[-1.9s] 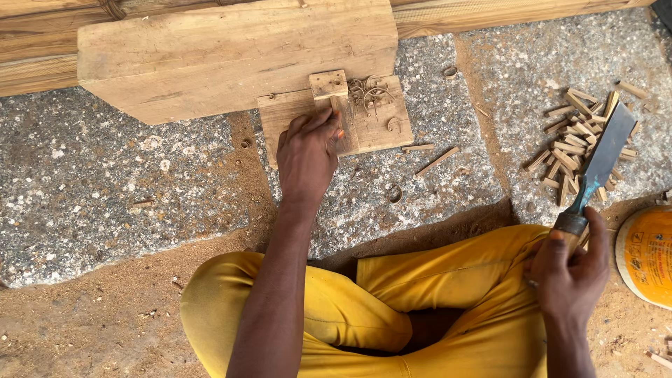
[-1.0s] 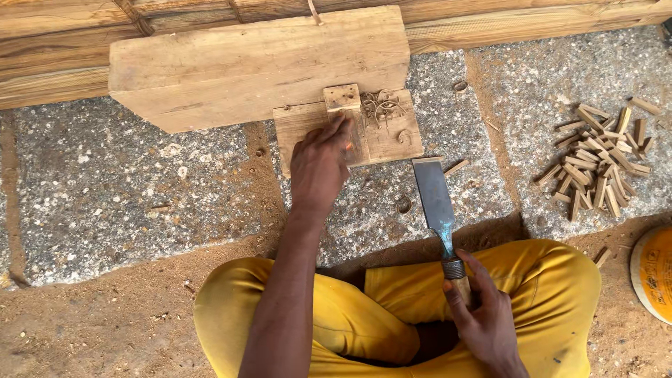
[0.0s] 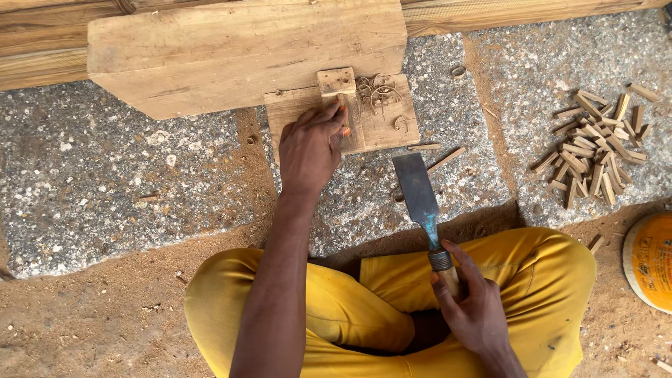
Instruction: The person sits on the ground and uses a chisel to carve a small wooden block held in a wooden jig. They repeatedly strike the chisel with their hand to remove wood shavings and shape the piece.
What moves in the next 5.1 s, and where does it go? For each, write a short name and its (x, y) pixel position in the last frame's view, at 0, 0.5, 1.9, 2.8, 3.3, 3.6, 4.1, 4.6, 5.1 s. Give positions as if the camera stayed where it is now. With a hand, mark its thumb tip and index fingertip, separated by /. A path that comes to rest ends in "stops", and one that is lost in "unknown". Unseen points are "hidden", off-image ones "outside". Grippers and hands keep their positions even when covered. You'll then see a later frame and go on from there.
wide chisel with wooden handle: (428, 223) (384, 203) (367, 200) (359, 171) (353, 158) (424, 198) (397, 203) (373, 194) (360, 166)
left hand: (336, 140)/(344, 115) (328, 146)/(345, 114) (332, 147)/(342, 116) (409, 179)/(436, 158) (392, 151)/(424, 138) (298, 151)/(317, 131) (324, 160)/(328, 127) (345, 176)/(355, 155) (351, 166)/(354, 145)
right hand: (435, 278)/(447, 243) (391, 260)/(402, 220) (371, 255)/(378, 221) (368, 231)/(374, 196) (356, 211)/(357, 186) (425, 242)/(434, 210) (396, 256)/(405, 226) (374, 248)/(383, 211) (362, 223)/(372, 184)

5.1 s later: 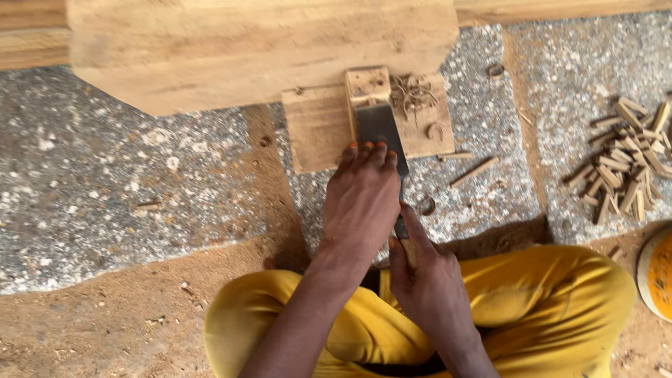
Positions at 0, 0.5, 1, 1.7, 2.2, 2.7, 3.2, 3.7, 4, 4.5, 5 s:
wide chisel with wooden handle: (393, 181) (392, 179) (420, 222) (407, 197) (393, 180) (439, 200) (421, 215) (411, 202) (402, 196) (386, 171) (416, 186)
left hand: (382, 179)/(384, 154) (363, 156)/(386, 142) (347, 154)/(375, 118) (374, 157)/(384, 130) (382, 162)/(384, 138) (358, 150)/(364, 112) (353, 144)/(376, 116) (393, 174)/(405, 148) (382, 169)/(395, 146) (368, 152)/(387, 123) (353, 147)/(358, 113)
right hand: (395, 247)/(407, 203) (392, 239)/(399, 202) (420, 279)/(430, 242) (412, 256)/(418, 216) (394, 237)/(404, 197) (437, 255)/(448, 221) (422, 272)/(431, 235) (413, 263)/(420, 219) (401, 255)/(408, 210) (383, 231)/(394, 188) (409, 246)/(420, 200)

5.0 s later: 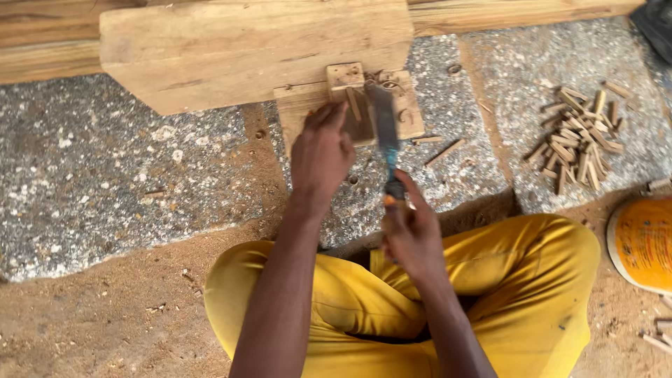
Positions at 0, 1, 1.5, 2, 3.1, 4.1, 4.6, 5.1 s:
wide chisel with wooden handle: (391, 160) (395, 180) (400, 181) (398, 183) (382, 188) (373, 188) (360, 159) (407, 188)
left hand: (336, 133)/(339, 104) (351, 131)/(350, 119) (342, 132)/(350, 118) (341, 141)/(352, 118) (341, 136)/(353, 116) (377, 173)/(376, 163) (364, 151)/(371, 124) (346, 137)/(361, 115)
right hand: (388, 211)/(395, 174) (394, 224)/(403, 199) (398, 228)/(407, 201) (399, 229)/(406, 201) (386, 244)/(393, 206) (379, 248)/(380, 217) (364, 211)/(369, 173) (408, 238)/(414, 205)

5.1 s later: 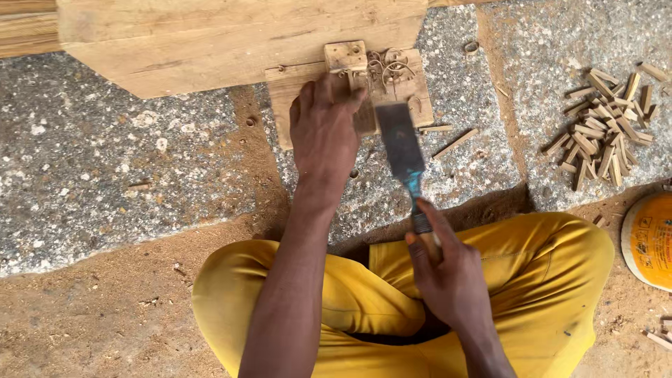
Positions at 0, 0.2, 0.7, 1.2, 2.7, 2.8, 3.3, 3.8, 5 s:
wide chisel with wooden handle: (412, 182) (399, 184) (397, 180) (394, 179) (377, 153) (375, 144) (418, 154) (409, 183) (387, 185)
left hand: (346, 120)/(363, 95) (349, 116)/(360, 93) (347, 127)/(360, 91) (345, 126)/(358, 91) (377, 139)/(378, 115) (372, 126)/(375, 106) (320, 96)/(328, 66) (334, 115)/(330, 77) (332, 118)/(356, 91)
right hand: (410, 238)/(418, 201) (399, 241)/(408, 200) (398, 238)/(406, 198) (395, 239)/(404, 199) (379, 210)/(384, 169) (377, 203)/(381, 163) (405, 205)/(419, 167) (405, 233)/(415, 203) (388, 242)/(397, 203)

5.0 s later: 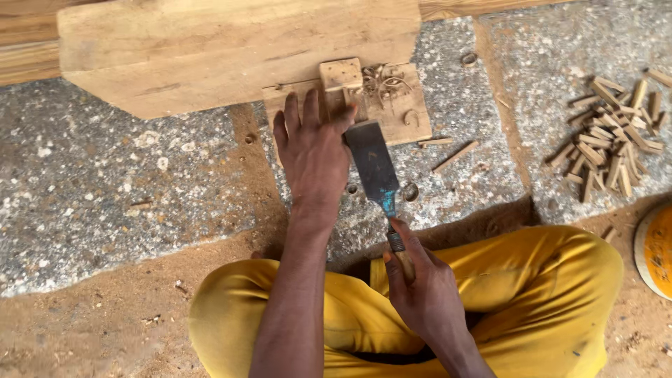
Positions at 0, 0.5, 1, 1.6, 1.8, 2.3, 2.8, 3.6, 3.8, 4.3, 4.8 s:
wide chisel with wooden handle: (386, 200) (384, 202) (380, 199) (381, 196) (378, 193) (367, 179) (361, 156) (397, 190) stops
left hand: (329, 131)/(352, 104) (342, 137)/(353, 105) (341, 134)/(352, 102) (342, 132)/(352, 102) (344, 133)/(352, 100) (365, 153)/(365, 135) (353, 138)/(356, 102) (344, 132)/(354, 111) (341, 132)/(355, 108) (341, 129)/(348, 110) (344, 136)/(353, 109)
right hand: (388, 258)/(396, 217) (384, 260)/(392, 214) (380, 255)/(390, 217) (381, 254)/(390, 212) (378, 250)/(387, 208) (375, 241)/(381, 193) (365, 213)/(373, 173) (395, 241)/(407, 209) stops

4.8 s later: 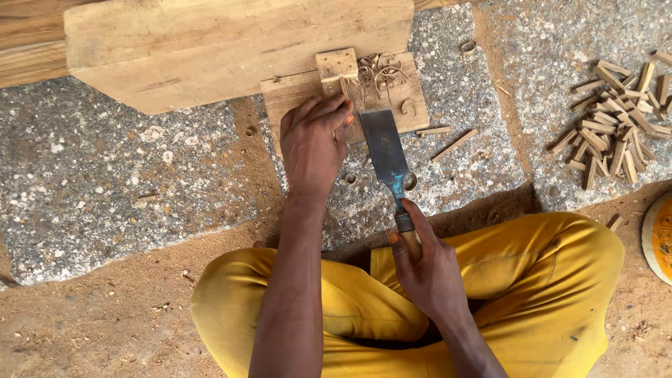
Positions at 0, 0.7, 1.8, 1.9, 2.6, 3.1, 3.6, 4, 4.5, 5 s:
wide chisel with wooden handle: (396, 185) (379, 190) (370, 191) (371, 186) (378, 158) (416, 185) (402, 186) (395, 190) (375, 164) (368, 145)
left hand: (341, 133)/(349, 106) (340, 131)/(350, 107) (367, 169)/(364, 153) (364, 160)/(363, 142) (322, 117)/(333, 93) (340, 123)/(352, 99) (337, 135)/(348, 101) (334, 135)/(349, 99) (351, 150)/(358, 127) (351, 139)/(359, 119)
right hand: (393, 239)/(405, 201) (381, 246)/(393, 205) (373, 248)/(386, 208) (378, 245)/(386, 196) (374, 210)/(384, 175) (417, 234)/(424, 202) (402, 237)/(413, 203) (399, 243)/(409, 207) (378, 217)/(387, 178) (372, 200)/(379, 161)

